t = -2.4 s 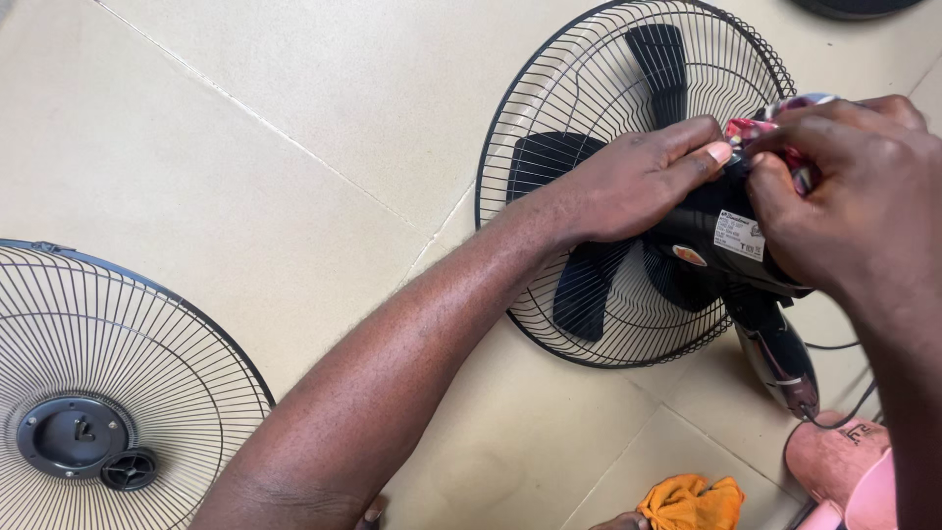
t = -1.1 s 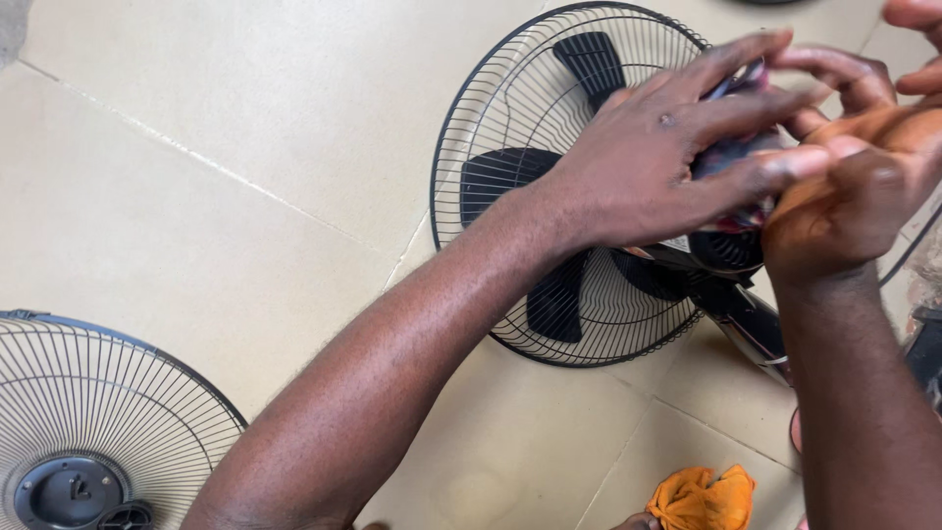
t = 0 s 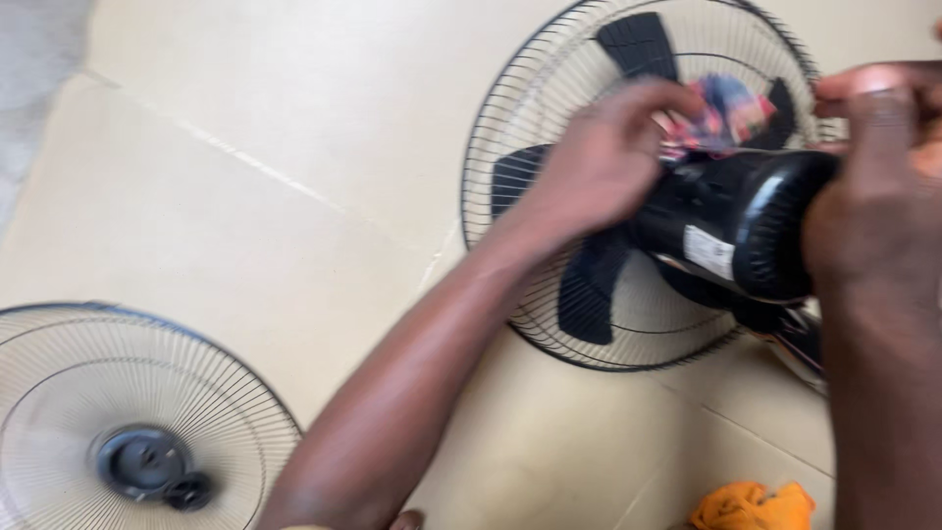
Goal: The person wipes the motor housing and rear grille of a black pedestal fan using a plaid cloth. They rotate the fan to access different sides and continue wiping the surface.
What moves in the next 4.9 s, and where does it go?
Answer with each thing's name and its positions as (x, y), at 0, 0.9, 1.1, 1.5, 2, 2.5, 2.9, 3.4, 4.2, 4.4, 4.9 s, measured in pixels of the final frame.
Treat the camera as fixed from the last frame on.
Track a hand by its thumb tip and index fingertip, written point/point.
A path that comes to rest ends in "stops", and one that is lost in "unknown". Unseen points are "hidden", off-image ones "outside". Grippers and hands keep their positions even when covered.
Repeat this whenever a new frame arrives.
plaid cloth: (714, 118) (635, 206) (650, 276) (720, 88) (621, 244) (627, 186) (637, 159) (638, 163) (650, 147) (649, 162) (647, 157)
black pedestal fan head: (670, 213) (681, 230) (669, 220) (687, 240) (669, 224) (662, 227) (667, 222) (666, 227) (674, 240) (671, 237) (661, 232)
left hand: (662, 117)/(708, 93) (637, 290)/(623, 226) (671, 350)/(682, 318) (681, 159)/(693, 129) (611, 272)/(624, 255) (635, 232)/(618, 194) (622, 190)/(626, 177) (622, 180)/(629, 176) (628, 215)/(649, 176) (620, 248)/(642, 207) (620, 187)/(634, 155)
right hand: (875, 115)/(850, 111) (845, 142)/(800, 176) (833, 144)/(799, 160) (844, 127)/(804, 150) (790, 146)/(821, 114) (779, 162)/(803, 126) (765, 164)/(796, 116) (779, 164)/(808, 121) (766, 173)/(800, 125) (763, 174)/(797, 126) (744, 176)/(781, 124)

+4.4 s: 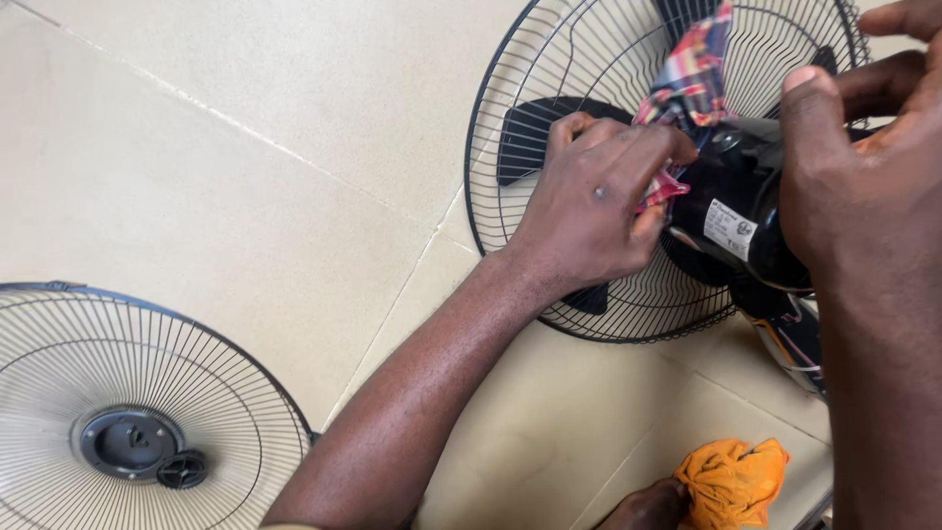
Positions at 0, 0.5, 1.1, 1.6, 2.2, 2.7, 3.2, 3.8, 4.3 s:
plaid cloth: (689, 100) (683, 95) (678, 64) (612, 185) (766, 95) (625, 247) (669, 333) (672, 428) (820, 473)
black pedestal fan head: (698, 188) (687, 182) (685, 180) (677, 198) (682, 201) (670, 192) (699, 196) (744, 201) (744, 201)
left hand: (645, 201)/(676, 154) (648, 130)/(669, 93) (648, 139)/(662, 121) (625, 261)/(628, 253) (750, 97)/(767, 62) (676, 310)/(687, 306) (671, 414)/(679, 397) (693, 489)/(702, 456) (847, 375)/(843, 343)
right hand: (819, 118)/(869, 59) (796, 120)/(851, 56) (829, 118)/(863, 70) (821, 139)/(856, 84) (828, 104)/(808, 126) (808, 123)/(789, 129) unknown

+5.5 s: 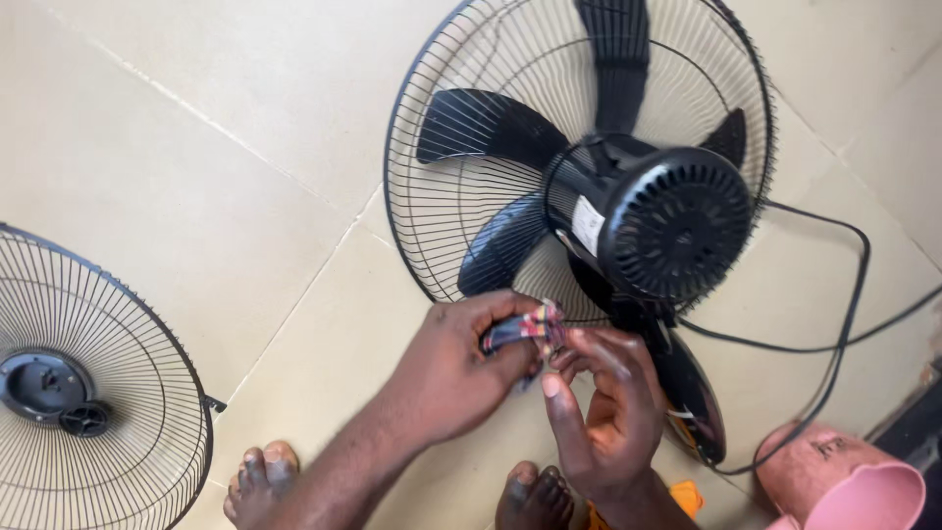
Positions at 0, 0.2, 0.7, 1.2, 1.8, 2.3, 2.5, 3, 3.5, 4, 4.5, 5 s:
plaid cloth: (530, 330) (526, 348) (535, 335) (569, 336) (463, 325) (469, 330) (469, 330) (473, 338) (475, 346) (478, 341) stops
left hand: (538, 332)/(551, 314) (533, 357)/(526, 333) (521, 350)/(535, 311) (588, 346)/(594, 329) (587, 291)/(603, 274) (606, 288)/(604, 274) (608, 300)/(611, 289) (602, 283)/(612, 286) (603, 284)/(615, 288) (618, 288)/(610, 285) (619, 296)/(620, 284) (608, 298)/(615, 286)
right hand: (551, 381)/(565, 338) (564, 375)/(568, 341) (578, 349)/(590, 342) (622, 332)/(639, 335) (682, 322)/(715, 297) (649, 319)/(680, 282) (645, 316)/(681, 270) (642, 317)/(680, 263) (642, 316)/(678, 267) (643, 315)/(674, 273) stops

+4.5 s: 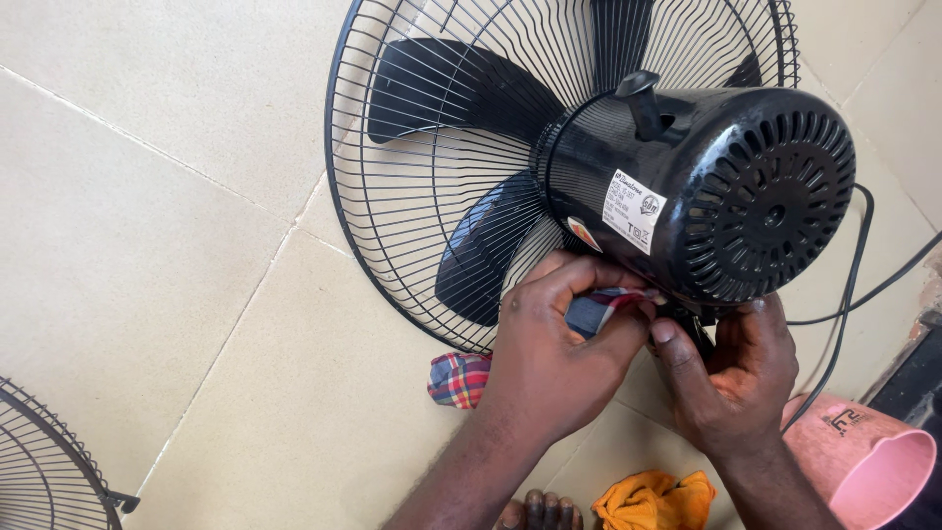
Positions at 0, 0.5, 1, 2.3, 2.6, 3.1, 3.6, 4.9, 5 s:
left hand: (642, 311)/(640, 293) (629, 316)/(635, 298) (623, 323)/(639, 296) (621, 293)/(610, 282) (637, 321)/(630, 294) (636, 308)/(629, 285) (629, 317)/(637, 300) (636, 307)/(634, 293) (634, 316)/(638, 300)

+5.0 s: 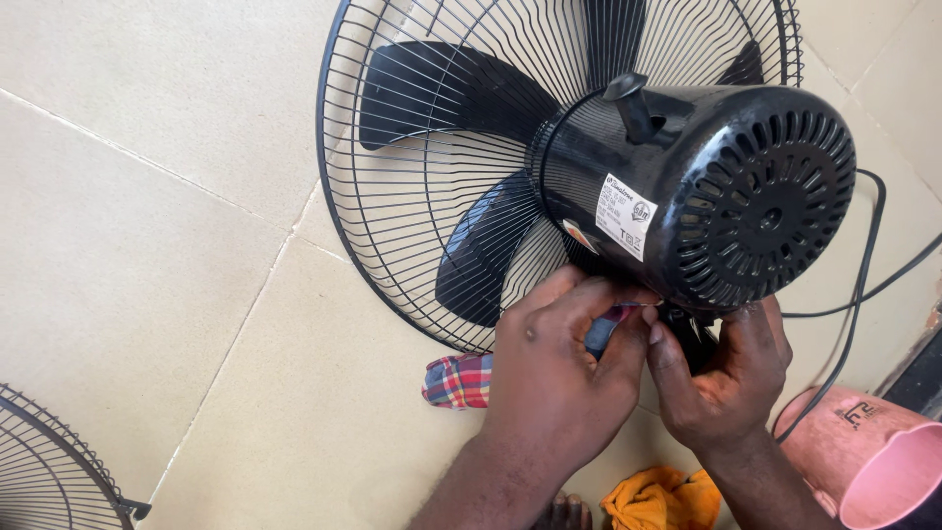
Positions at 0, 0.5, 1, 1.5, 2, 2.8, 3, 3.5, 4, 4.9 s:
plaid cloth: (461, 381) (453, 377) (454, 387) (446, 391) (466, 387) (464, 380) (462, 380) (454, 379) (460, 377) (578, 374)
left hand: (638, 319)/(641, 302) (629, 347)/(640, 319) (623, 359)/(634, 316) (610, 346)/(614, 320) (639, 317)/(642, 304) (628, 299)/(629, 291) (629, 303)/(629, 294) (627, 325)/(629, 315) (638, 320)/(631, 300) (632, 309)/(616, 305)
right hand: (656, 320)/(686, 270) (659, 324)/(689, 272) (655, 326)/(697, 271) (657, 325)/(701, 286) (664, 324)/(699, 289) (653, 325)/(693, 286) (652, 326)/(694, 286) (655, 325)/(691, 283) (655, 325)/(694, 279) (650, 328)/(692, 288)

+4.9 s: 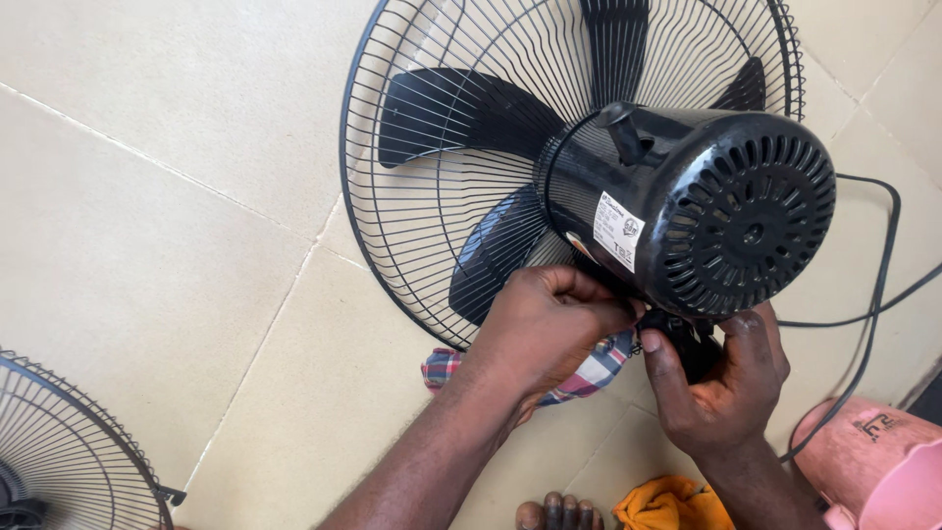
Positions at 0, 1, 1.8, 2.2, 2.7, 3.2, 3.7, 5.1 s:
plaid cloth: (581, 375) (464, 371) (461, 386) (459, 372) (464, 367) (462, 375) stops
black pedestal fan head: (586, 183) (582, 181) (588, 199) (589, 181) (604, 172) (595, 178) stops
left hand: (633, 311)/(619, 308) (637, 338)/(643, 321) (619, 344)/(626, 321) (617, 347)/(622, 321) (623, 334)/(636, 298) (610, 306)/(608, 300) (620, 300)/(619, 291) (633, 309)/(637, 297)
right hand: (651, 330)/(691, 290) (653, 332)/(682, 282) (649, 333)/(684, 278) (654, 323)/(685, 280) (663, 325)/(706, 274) (662, 320)/(701, 274) stops

